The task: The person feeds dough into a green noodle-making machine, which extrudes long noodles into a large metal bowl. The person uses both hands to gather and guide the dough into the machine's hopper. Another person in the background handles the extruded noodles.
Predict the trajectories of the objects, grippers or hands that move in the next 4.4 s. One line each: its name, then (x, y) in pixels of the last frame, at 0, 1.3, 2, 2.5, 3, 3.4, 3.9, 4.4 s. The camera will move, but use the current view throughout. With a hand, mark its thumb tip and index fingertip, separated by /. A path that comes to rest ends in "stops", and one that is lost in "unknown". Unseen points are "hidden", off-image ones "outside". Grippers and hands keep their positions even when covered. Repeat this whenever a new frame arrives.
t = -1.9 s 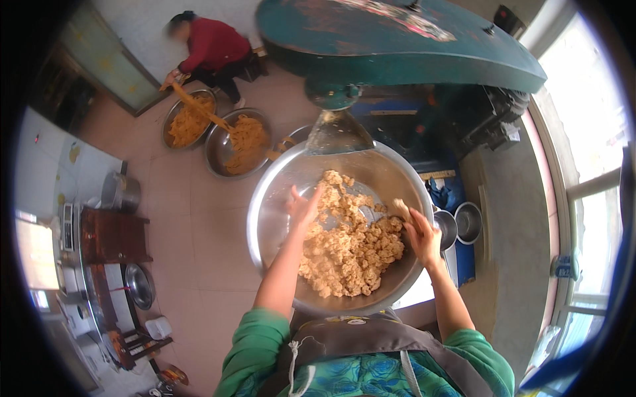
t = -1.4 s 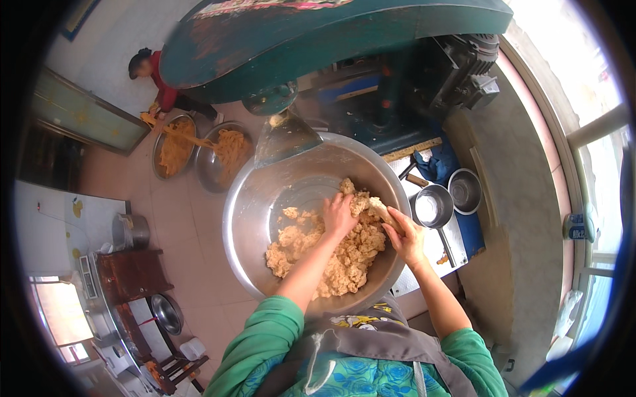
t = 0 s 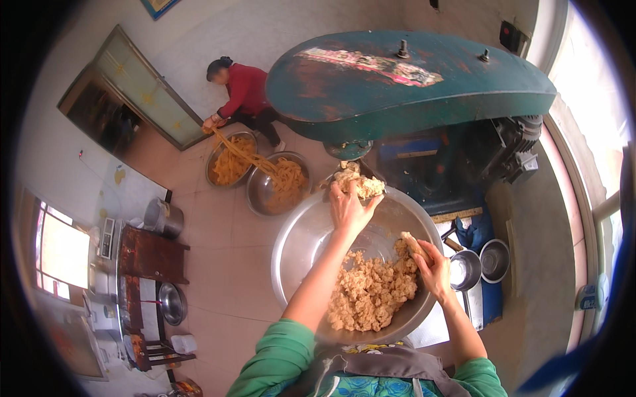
short wooden stick: (414, 247) (385, 158) (371, 171) (369, 164) (379, 172) (365, 169) (363, 170) (368, 161)
handful of crumbly yellow dough: (360, 184) (328, 180) (329, 177) (334, 175) (335, 176) (323, 179) (323, 179) (340, 171)
left hand: (377, 198)/(353, 179) (384, 190)/(376, 168) (339, 261)/(340, 257) (340, 265)/(339, 265) stops
right hand: (417, 256)/(420, 242) (389, 171)/(395, 163) (370, 181)/(371, 173) (365, 179)/(362, 159) (378, 180)/(383, 172) (365, 177)/(366, 169) (358, 174)/(361, 165) (360, 168)/(363, 157)

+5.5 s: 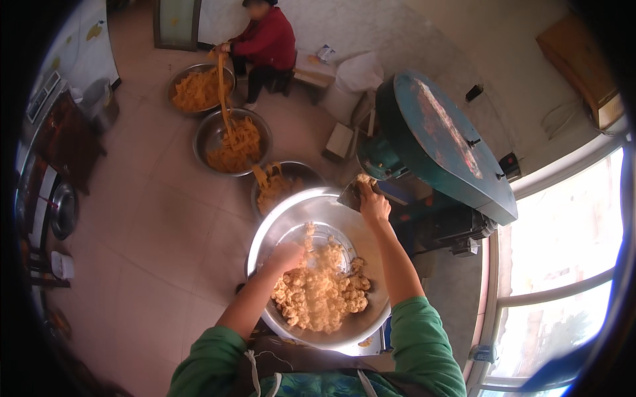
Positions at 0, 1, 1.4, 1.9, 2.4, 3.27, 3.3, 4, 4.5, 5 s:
left hand: (301, 259)/(299, 258) (299, 259)/(299, 258) (297, 257)/(299, 257) (297, 259)/(298, 258) (292, 259)/(294, 258) (292, 256)/(294, 256) (291, 256)/(292, 256) (293, 253)/(293, 253) (291, 250)/(291, 251) (288, 252)/(286, 254)
right hand: (362, 193)/(364, 186) (368, 194)/(373, 187) (366, 194)/(370, 190) (368, 185)/(374, 184) (363, 192)/(368, 193) (364, 196)/(368, 198) (362, 198)/(366, 200) (362, 190)/(366, 189) (363, 188)/(367, 188) (361, 191)/(364, 193)

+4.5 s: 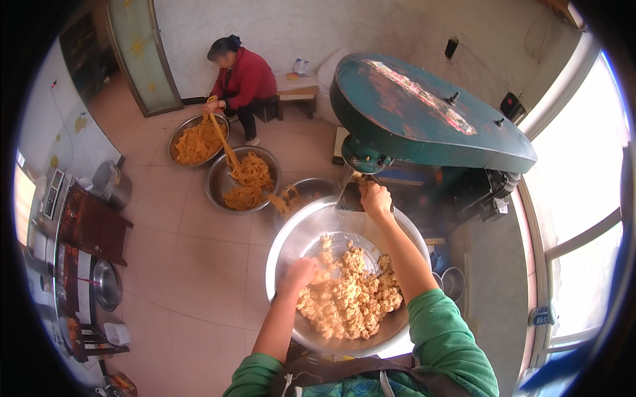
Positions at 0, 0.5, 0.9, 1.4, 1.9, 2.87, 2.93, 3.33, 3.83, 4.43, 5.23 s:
short wooden stick: (362, 181) (360, 184) (350, 189) (419, 266) (419, 273) (421, 274) (419, 273) (419, 271) (416, 272) stops
handful of crumbly yellow dough: hidden hidden hidden hidden hidden hidden hidden (323, 283) (309, 283) (306, 280) (337, 272)
left hand: (315, 268)/(316, 268) (312, 270)/(312, 272) (308, 267)/(306, 267) (325, 245)/(312, 238) (396, 296)/(383, 285) (351, 322)/(367, 323) (350, 320)/(365, 320) (324, 296)/(332, 269) (324, 325)/(308, 278) (311, 306)/(309, 278) (340, 300)/(364, 277)
right hand: (364, 186)/(369, 186) (362, 190)/(366, 192) (352, 194)/(358, 198) (417, 276)/(419, 270) (415, 282)/(422, 276) stops

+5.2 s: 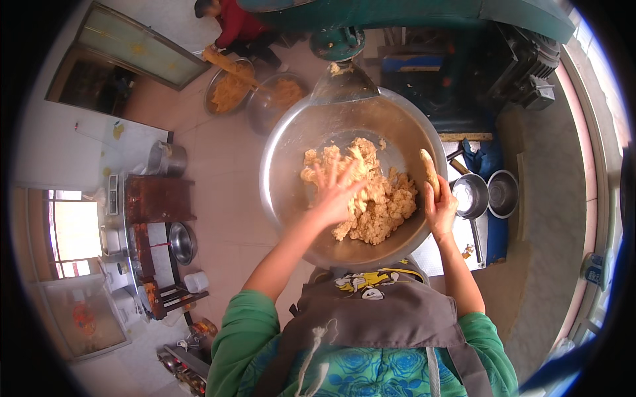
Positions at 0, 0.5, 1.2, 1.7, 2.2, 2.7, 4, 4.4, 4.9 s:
short wooden stick: (430, 173) (431, 176) (431, 173) (423, 172) (352, 98) (361, 86) (348, 72) (365, 73) (356, 76)
handful of crumbly yellow dough: (338, 174) (383, 214) (348, 152) (345, 95) (342, 85) (339, 86) (338, 81) (348, 74) (348, 70)
left hand: (346, 206)/(370, 178) (375, 227)/(392, 230) (354, 180)/(346, 126) (343, 122)/(349, 82) (338, 131)/(355, 104) (347, 108)/(338, 93) (353, 112)/(342, 92) (360, 108)/(346, 81) (344, 141)/(344, 136)
right hand: (428, 184)/(435, 175) (427, 187)/(435, 178) (428, 186)/(435, 177) (424, 181)/(430, 172) (358, 99)/(357, 90) (362, 89)/(363, 85) (346, 75)/(348, 67) (362, 82)/(371, 78) (356, 86)/(356, 78)

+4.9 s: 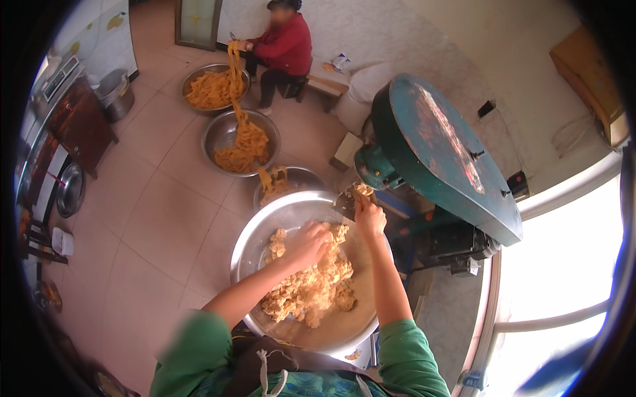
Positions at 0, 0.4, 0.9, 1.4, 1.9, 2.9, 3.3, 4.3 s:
short wooden stick: (361, 198) (361, 196) (369, 201) (365, 193) (366, 195) (354, 204) (349, 197) (376, 292)
left hand: (324, 245)/(325, 239) (296, 249)/(294, 252) (336, 219)/(342, 206) (314, 238)/(315, 238) (292, 244)/(291, 248) (290, 250)/(288, 254) (290, 252)/(289, 254) (305, 279)/(307, 253)
right hand: (356, 206)/(358, 199) (356, 198)/(361, 193) (363, 207)/(367, 207) (363, 202)/(366, 196) (365, 199)/(371, 190) (355, 204)/(360, 208) (353, 198)/(358, 201) (373, 301)/(380, 295)

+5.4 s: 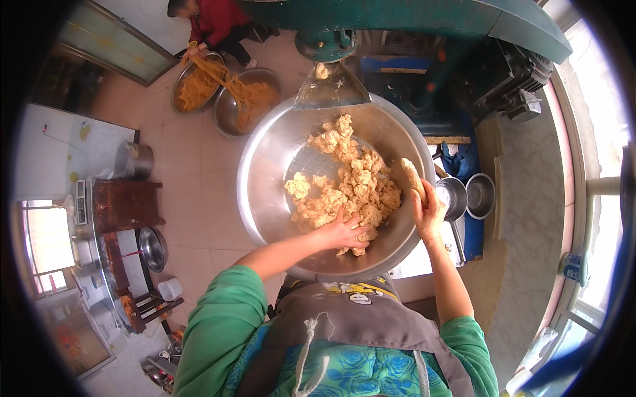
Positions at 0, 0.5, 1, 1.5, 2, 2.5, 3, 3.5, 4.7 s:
short wooden stick: (414, 180) (411, 177) (388, 124) (347, 85) (350, 79) (346, 84) (344, 71) (338, 80) (343, 72)
handful of crumbly yellow dough: (360, 228) (336, 161) (338, 87) (337, 86) (333, 83) (327, 85) (337, 74) (342, 72) (350, 75)
left hand: (350, 239)/(366, 240) (340, 184)/(338, 140) (343, 110)/(324, 66) (338, 112)/(323, 65) (342, 138)/(345, 110) (322, 127)/(319, 109) (349, 108)/(333, 82) (344, 107)/(336, 90) (321, 197)/(315, 201)
right hand: (414, 192)/(421, 179) (413, 189)/(419, 178) (394, 140)/(399, 119) (351, 93)/(351, 81) (348, 78)/(353, 78) (346, 90)/(345, 82) (342, 76)/(345, 73) (335, 87)/(338, 78) (341, 80)/(343, 68)

